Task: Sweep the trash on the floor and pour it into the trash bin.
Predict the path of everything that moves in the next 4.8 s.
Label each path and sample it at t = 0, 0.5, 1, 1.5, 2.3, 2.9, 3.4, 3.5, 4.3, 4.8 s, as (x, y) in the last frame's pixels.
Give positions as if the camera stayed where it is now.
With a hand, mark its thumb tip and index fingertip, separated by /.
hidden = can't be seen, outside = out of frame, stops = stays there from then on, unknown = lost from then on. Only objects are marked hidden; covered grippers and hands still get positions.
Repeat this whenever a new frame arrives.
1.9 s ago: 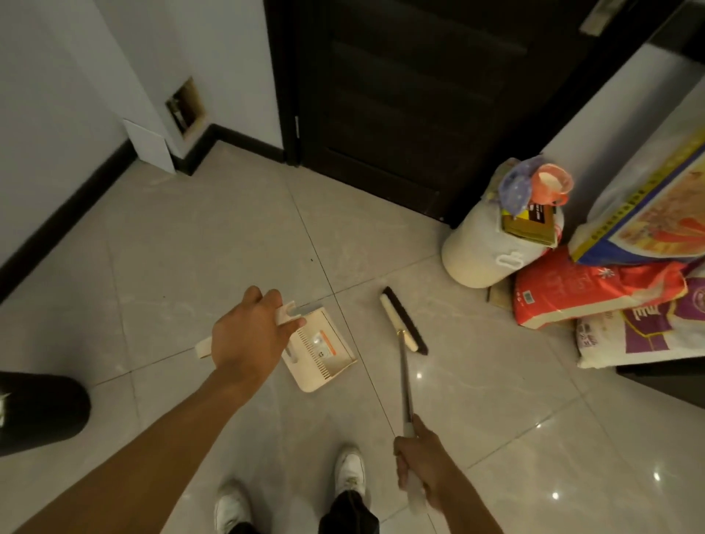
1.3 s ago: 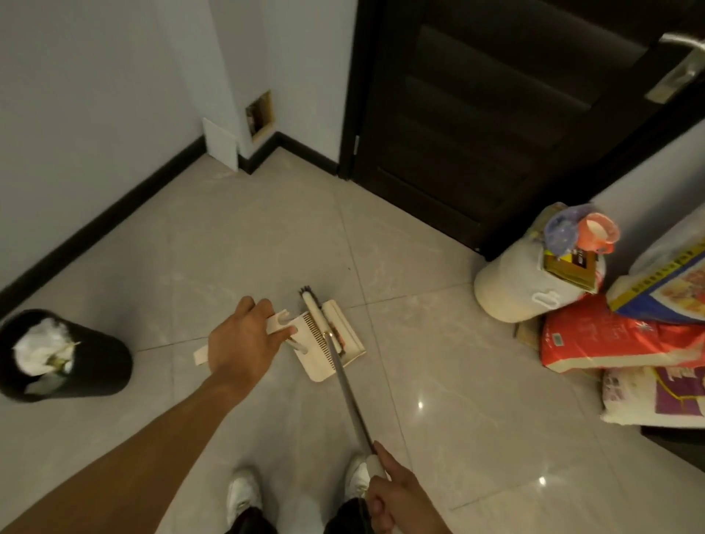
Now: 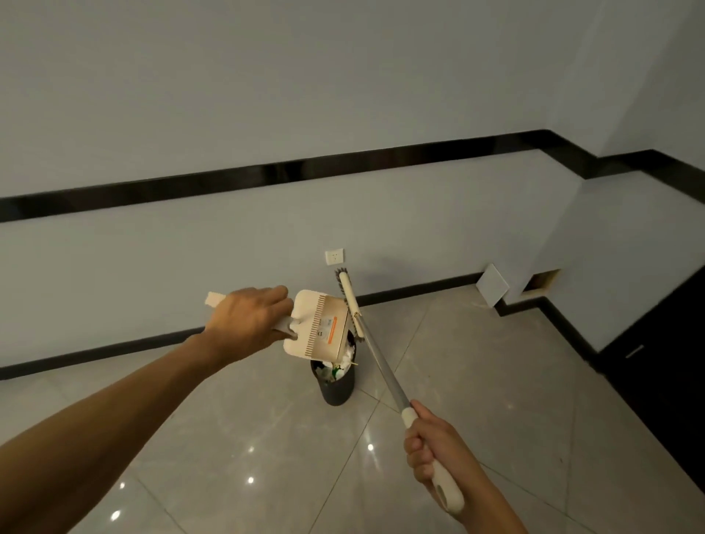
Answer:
cream long-handled dustpan: (312, 326) (318, 330) (328, 323) (321, 321) (334, 324) (349, 364) (476, 497) (486, 488) (432, 382) (425, 364)
cream broom with metal shaft: (382, 366) (402, 388) (407, 378) (391, 374) (400, 385) (447, 404) (526, 473) (540, 484) (512, 389) (481, 387)
left hand: (295, 331)/(277, 318) (299, 338)/(309, 315) (312, 341)/(313, 319) (293, 353)/(292, 333) (252, 390)/(270, 361) (326, 328)/(311, 313) (430, 394)/(415, 395) (444, 396)/(428, 396) (406, 350)/(398, 352) (397, 333)/(386, 332)
right hand: (409, 435)/(405, 399) (419, 444)/(415, 421) (423, 432)/(420, 409) (403, 421)/(400, 404) (410, 433)/(408, 412) (455, 456)/(455, 438) (533, 531)/(536, 524) outside (517, 424)/(510, 411) (486, 426)/(486, 420)

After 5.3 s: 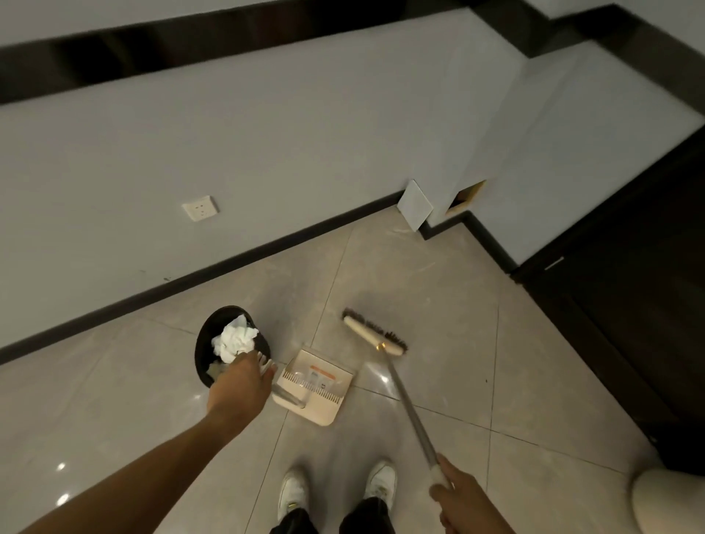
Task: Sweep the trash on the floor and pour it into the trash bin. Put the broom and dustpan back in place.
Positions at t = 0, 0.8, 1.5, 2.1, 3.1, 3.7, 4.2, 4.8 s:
cream long-handled dustpan: (311, 386) (296, 395) (252, 418) outside (51, 521) outside outside outside
cream broom with metal shaft: (405, 402) (359, 436) (334, 367) outside outside outside hidden hidden
left hand: (273, 362)/(260, 368) (266, 384)/(258, 374) (134, 424)/(148, 389) outside outside outside outside outside
right hand: (430, 495)/(430, 461) (393, 518)/(382, 482) (359, 425)/(355, 411) outside outside outside unknown

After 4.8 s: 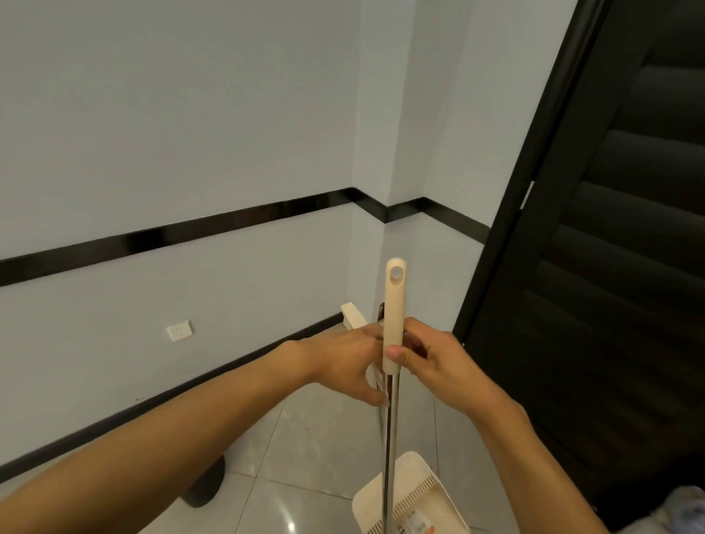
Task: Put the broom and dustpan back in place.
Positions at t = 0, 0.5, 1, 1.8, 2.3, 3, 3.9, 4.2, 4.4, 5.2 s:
cream long-handled dustpan: (404, 491) (356, 370) (368, 339) (460, 308) (433, 283) (429, 274) hidden hidden hidden hidden
cream broom with metal shaft: (391, 418) (372, 336) (394, 308) (459, 280) (434, 267) (435, 268) hidden hidden hidden hidden
left hand: (392, 396)/(411, 353) (393, 316)/(393, 304) (422, 283)/(433, 276) (461, 280)/(472, 276) (441, 262)/(444, 260) (454, 253)/(455, 263) outside outside unknown
right hand: (383, 348)/(376, 331) (349, 346)/(364, 302) (392, 299)/(402, 286) (462, 249)/(462, 241) (441, 251)/(440, 248) (453, 247)/(460, 250) outside unknown

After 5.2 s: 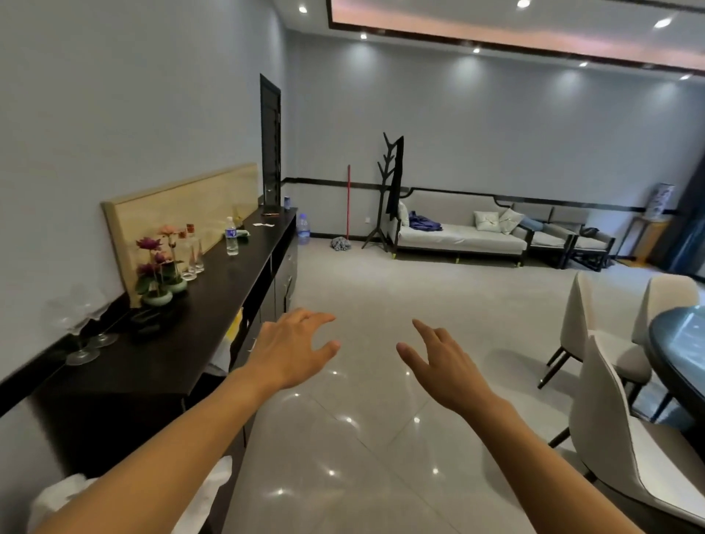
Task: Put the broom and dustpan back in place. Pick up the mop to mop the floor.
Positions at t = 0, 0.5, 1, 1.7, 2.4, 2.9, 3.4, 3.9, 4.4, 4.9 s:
left hand: (338, 339)/(333, 312) (373, 246)/(369, 237) (362, 221)/(359, 219) (364, 198)/(363, 201) (352, 184)/(351, 185) (343, 178)/(341, 180) (342, 175)/(341, 175) stops
right hand: (399, 344)/(415, 318) (403, 252)/(410, 244) (382, 225)/(388, 222) (376, 202)/(381, 202) (365, 187)/(368, 187) (356, 184)/(359, 184) (354, 179)/(356, 180) (352, 174)/(354, 174) stops

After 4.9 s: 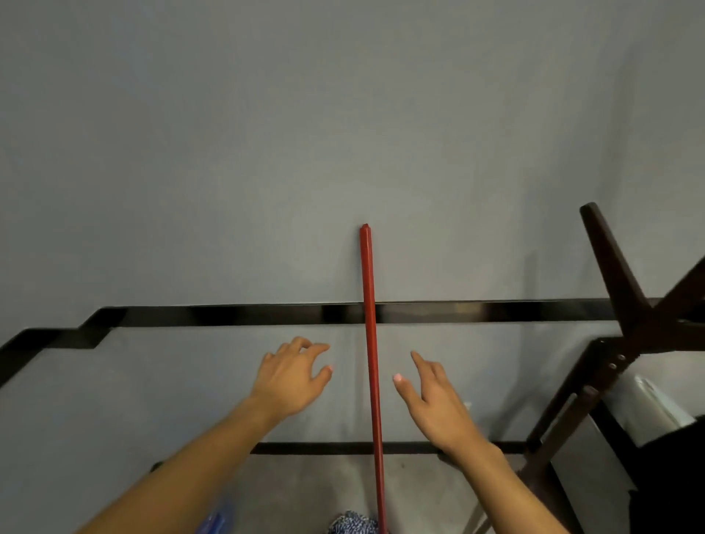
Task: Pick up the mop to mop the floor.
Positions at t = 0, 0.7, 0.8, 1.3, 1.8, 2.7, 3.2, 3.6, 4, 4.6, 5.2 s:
red-handled string mop: (374, 385) (390, 372) (393, 379) (352, 507) outside outside outside outside outside outside outside
left hand: (330, 362)/(326, 339) (381, 299)/(376, 290) (384, 308)/(381, 297) outside outside outside outside outside unknown
right hand: (397, 372)/(414, 348) (370, 343)/(400, 337) (378, 354)/(405, 341) outside outside outside outside outside outside outside unknown

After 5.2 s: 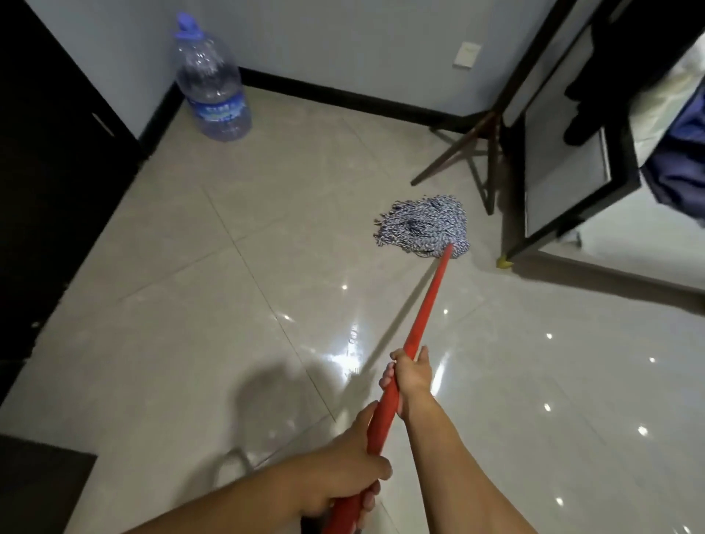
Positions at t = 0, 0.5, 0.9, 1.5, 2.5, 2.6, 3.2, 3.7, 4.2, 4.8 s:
red-handled string mop: (418, 330) (317, 375) (110, 386) (9, 427) outside outside (283, 531) outside outside outside
left hand: (388, 469)/(393, 398) (243, 524)/(235, 426) outside/(19, 489) outside outside outside outside outside outside outside
right hand: (395, 365)/(408, 344) (310, 396)/(319, 376) (129, 406)/(139, 381) (32, 458)/(77, 405) (388, 532)/(410, 510) outside/(422, 532) (274, 516)/(290, 495) outside outside outside

